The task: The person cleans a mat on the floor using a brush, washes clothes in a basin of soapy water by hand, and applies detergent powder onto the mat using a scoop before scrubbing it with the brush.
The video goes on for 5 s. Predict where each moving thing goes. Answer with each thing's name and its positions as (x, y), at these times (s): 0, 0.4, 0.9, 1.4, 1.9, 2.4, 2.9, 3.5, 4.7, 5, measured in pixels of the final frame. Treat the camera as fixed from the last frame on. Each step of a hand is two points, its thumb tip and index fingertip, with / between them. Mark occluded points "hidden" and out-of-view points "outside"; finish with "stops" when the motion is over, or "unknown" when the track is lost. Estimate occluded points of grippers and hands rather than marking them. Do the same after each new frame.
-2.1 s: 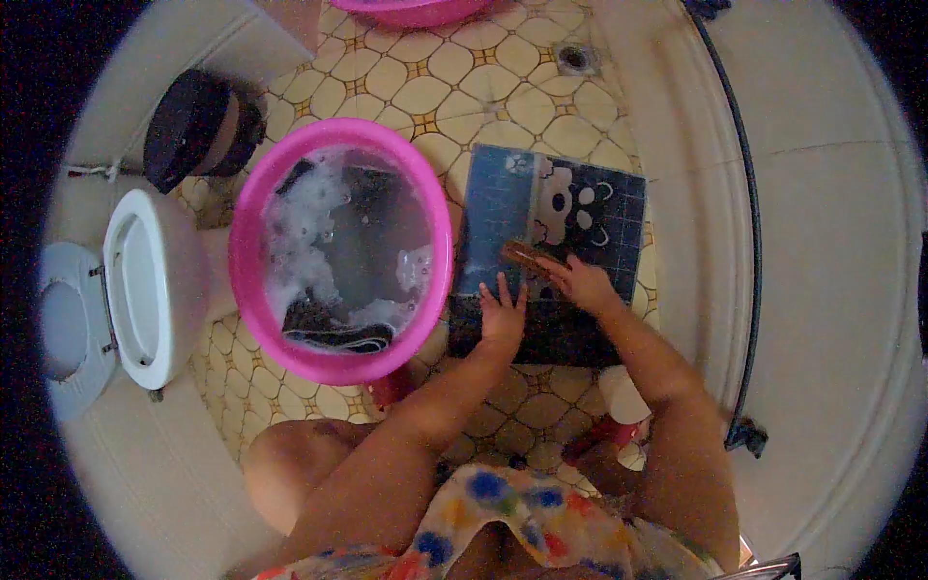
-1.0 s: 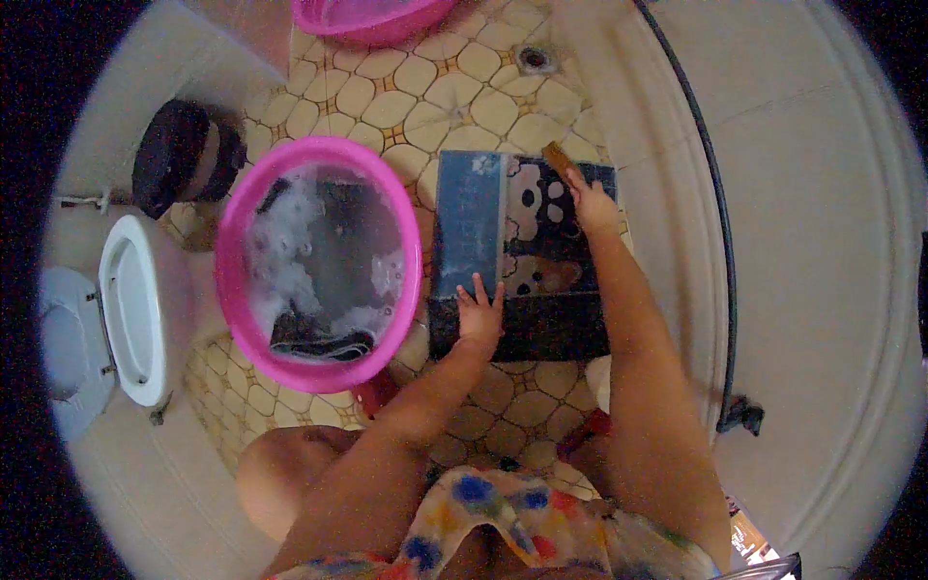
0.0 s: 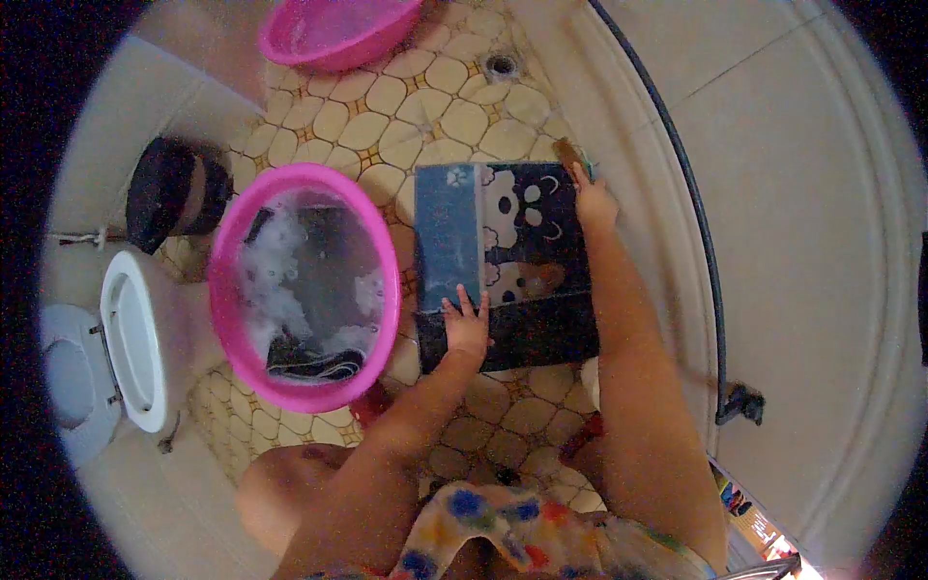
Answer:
wooden scrub brush with green bristles: (571, 161) (540, 251) (555, 262) (584, 211) (588, 190) (588, 183) (569, 181) (544, 301) stops
left hand: (489, 342)/(483, 293) (488, 336)/(482, 289) (488, 339)/(489, 287) (487, 337)/(487, 287) (485, 336)/(489, 288) (486, 339)/(488, 288) (485, 336)/(489, 288) (481, 327)/(488, 287) (476, 318)/(487, 286) (479, 326)/(490, 289)
right hand: (576, 187)/(577, 166) (539, 280)/(548, 256) (555, 291)/(563, 268) (580, 234)/(589, 215) (583, 211)/(592, 195) (582, 204)/(588, 184) (562, 202)/(572, 187) (545, 338)/(554, 315) (535, 335)/(547, 311) (534, 335)/(548, 312)

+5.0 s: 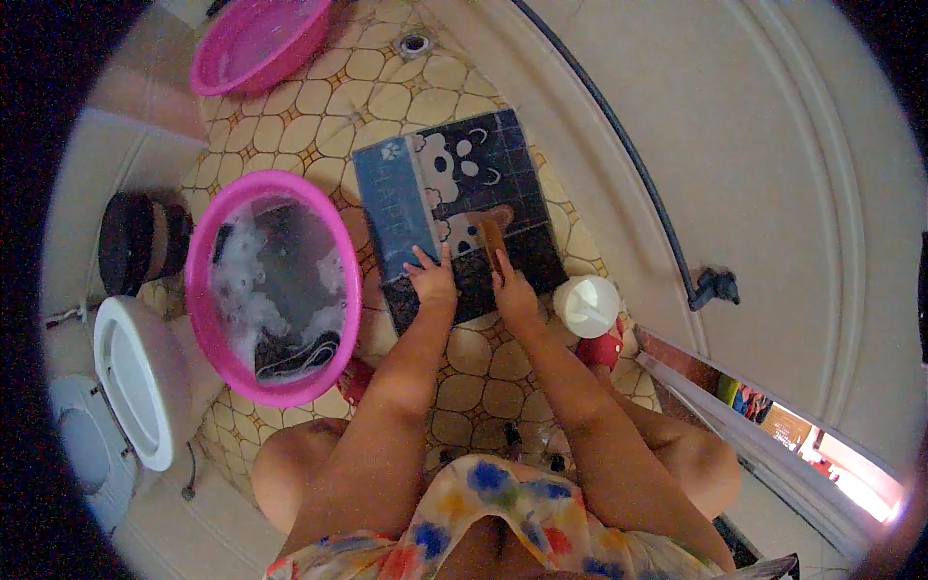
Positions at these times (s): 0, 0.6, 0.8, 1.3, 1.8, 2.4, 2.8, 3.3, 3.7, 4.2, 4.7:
blue mat with cartoon dogs: (458, 219) (458, 219) (458, 219) (458, 219) (458, 219) (458, 219) (458, 219) (458, 219) (458, 223) (451, 205) (408, 148)
wooden scrub brush with green bristles: (493, 242) (497, 236) (504, 199) (518, 227) (535, 227) (538, 213) (482, 220) (559, 192) (564, 202) (567, 221) (567, 221)
left hand: (443, 282)/(445, 245) (451, 288)/(444, 245) (452, 290)/(444, 244) (461, 291)/(443, 244) (469, 294)/(442, 242) unknown
right hand: (495, 277)/(503, 251) (501, 260)/(505, 237) (503, 224)/(509, 202) (517, 254)/(524, 231) (526, 250)/(537, 229) (531, 236)/(542, 217) (489, 243)/(490, 222) (559, 228)/(561, 200) (561, 233)/(565, 223) (529, 263)/(536, 229) (471, 173)/(471, 152)

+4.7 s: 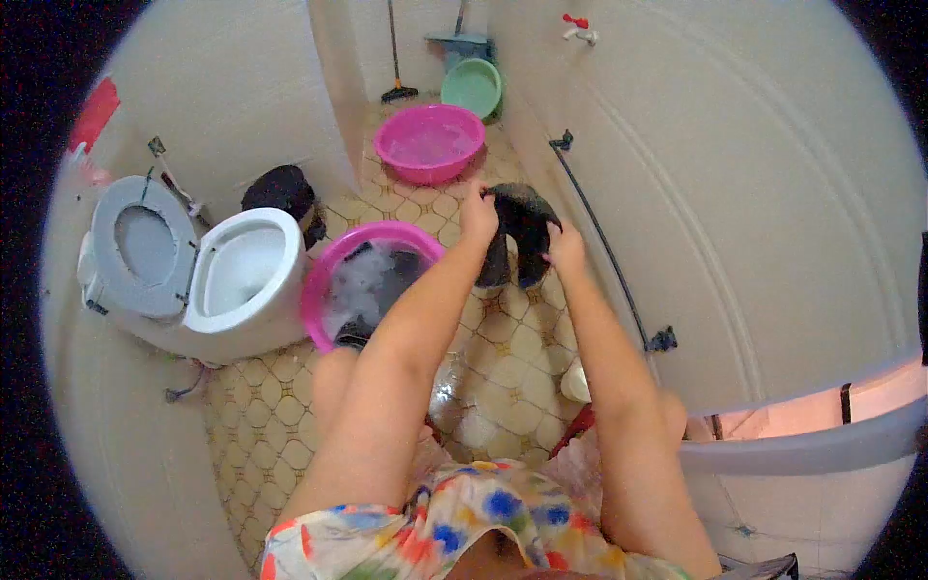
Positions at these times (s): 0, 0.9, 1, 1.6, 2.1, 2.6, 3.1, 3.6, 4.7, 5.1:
blue mat with cartoon dogs: (516, 232) (394, 276) (393, 278) (390, 298) (389, 306) (388, 311) (390, 299) (385, 302) stops
left hand: (490, 194)/(486, 186) (356, 237)/(353, 229) (359, 239)/(355, 231) (378, 293)/(382, 271) (385, 313)/(396, 286) (387, 308)/(391, 296) (382, 305)/(392, 282) (409, 333)/(414, 311) (395, 324)/(393, 324) (396, 336)/(394, 329)
right hand: (549, 226)/(549, 224) (425, 253)/(428, 248) (424, 256)/(429, 250) (427, 300)/(420, 277) (416, 324)/(417, 301) (428, 312)/(428, 307) (423, 301)/(417, 276) (421, 290)/(414, 279) (419, 318)/(417, 301) (404, 300)/(403, 284)

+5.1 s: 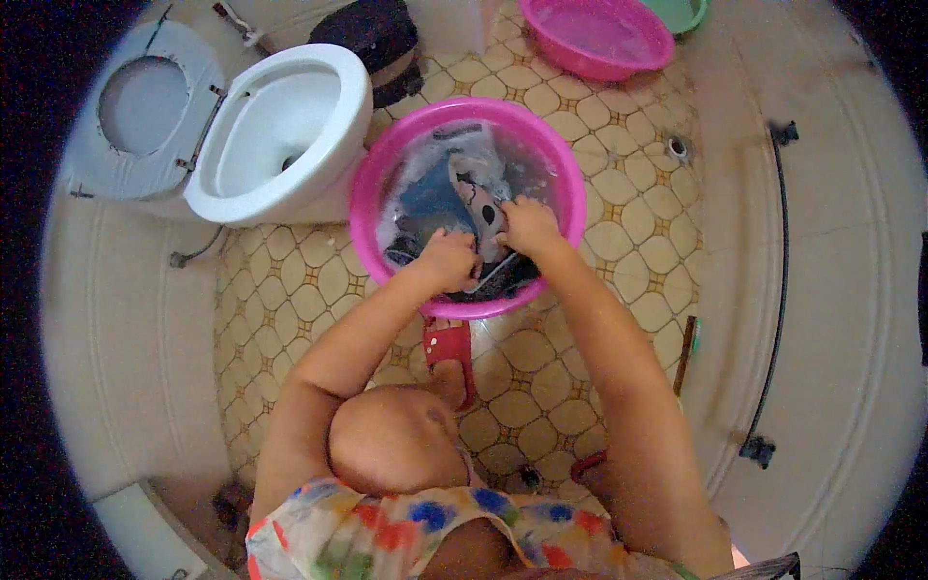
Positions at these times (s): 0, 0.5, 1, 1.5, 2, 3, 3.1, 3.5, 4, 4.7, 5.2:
blue mat with cartoon dogs: (464, 220) (473, 204) (465, 208) (472, 219) (471, 219) (477, 158) (482, 160) (478, 210) (477, 211) (478, 215) (499, 201)
left hand: (470, 285)/(472, 271) (436, 242)/(437, 229) (417, 228)/(407, 193) (443, 253)/(465, 207) (451, 237)/(454, 225) (434, 142)/(449, 106) (441, 147)/(454, 102) (458, 213)/(474, 177) (447, 226)/(473, 196) (479, 227)/(482, 207) (457, 158)/(476, 163)
right hand: (501, 235)/(507, 210) (515, 173)/(528, 169) (511, 202)/(520, 179) (485, 267)/(478, 220) (502, 247)/(502, 231) (506, 156)/(500, 114) (510, 158)/(505, 113) (505, 213)/(513, 176) (500, 228)/(498, 198) (511, 217)/(514, 212) (540, 182)/(530, 165)

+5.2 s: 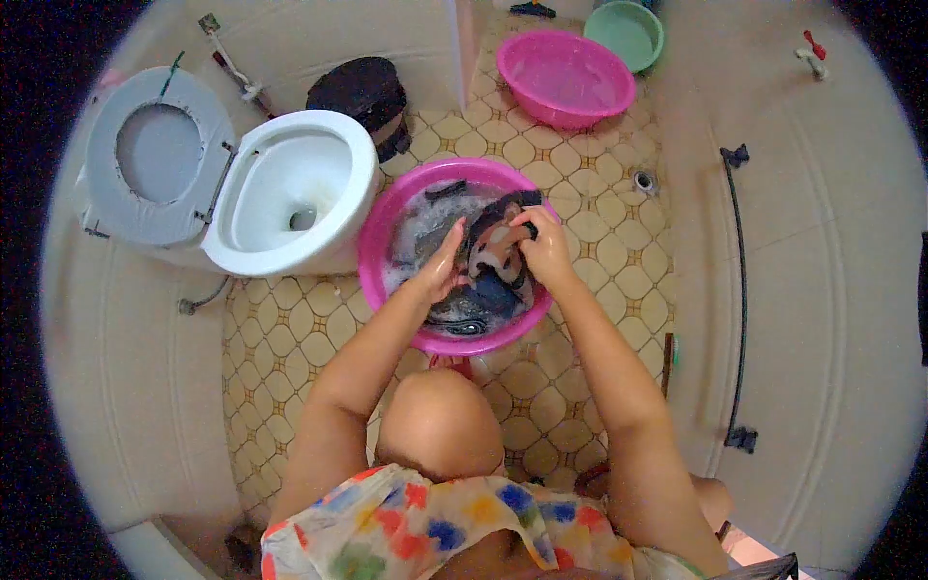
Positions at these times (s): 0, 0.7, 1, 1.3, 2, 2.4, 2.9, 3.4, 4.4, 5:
blue mat with cartoon dogs: (493, 254) (477, 256) (483, 255) (479, 266) (506, 252) (527, 227) (524, 245) (524, 233) (535, 250) (507, 250)
left hand: (458, 222)/(470, 222) (458, 264)/(450, 231) (484, 256)/(469, 238) (473, 260)/(469, 249) (501, 259)/(513, 236) (518, 247)/(534, 215) (482, 240)/(472, 179) (478, 199)/(453, 159) (532, 190)/(530, 172) (506, 188)/(514, 190)
right hand: (525, 237)/(517, 224) (462, 313)/(475, 268) (481, 288)/(489, 267) (485, 272)/(492, 256) (524, 258)/(529, 243) (511, 194)/(546, 169) (562, 203)/(549, 197) (621, 162)/(602, 152) (571, 188)/(566, 180) (579, 163)/(523, 180)

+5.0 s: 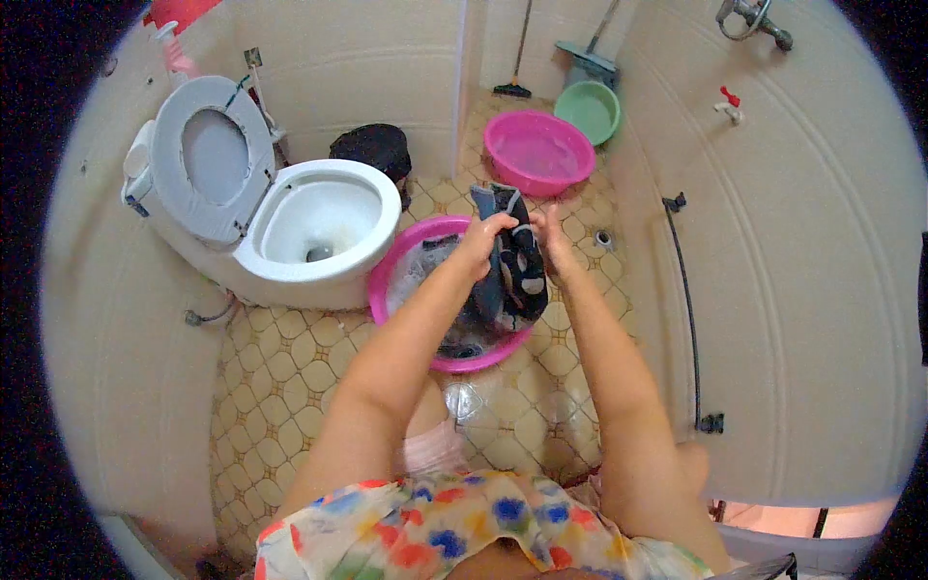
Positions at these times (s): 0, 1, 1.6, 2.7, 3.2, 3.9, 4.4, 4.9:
blue mat with cartoon dogs: (509, 261) (504, 271) (501, 289) (526, 221) (510, 224) (504, 234) (506, 238) (511, 216)
left hand: (511, 217)/(515, 220) (520, 214)/(513, 211) (510, 239)/(502, 230) (540, 260)/(542, 236) (511, 220)/(513, 216) (525, 213)/(519, 209) (512, 225)/(506, 215) (512, 210)/(512, 202)
right hand: (554, 204)/(517, 219) (491, 278)/(489, 269) (485, 286)/(500, 271) (526, 195)/(528, 192) (548, 209)/(515, 226) (492, 261)/(488, 251) (476, 263)/(478, 243) (506, 239)/(507, 224)

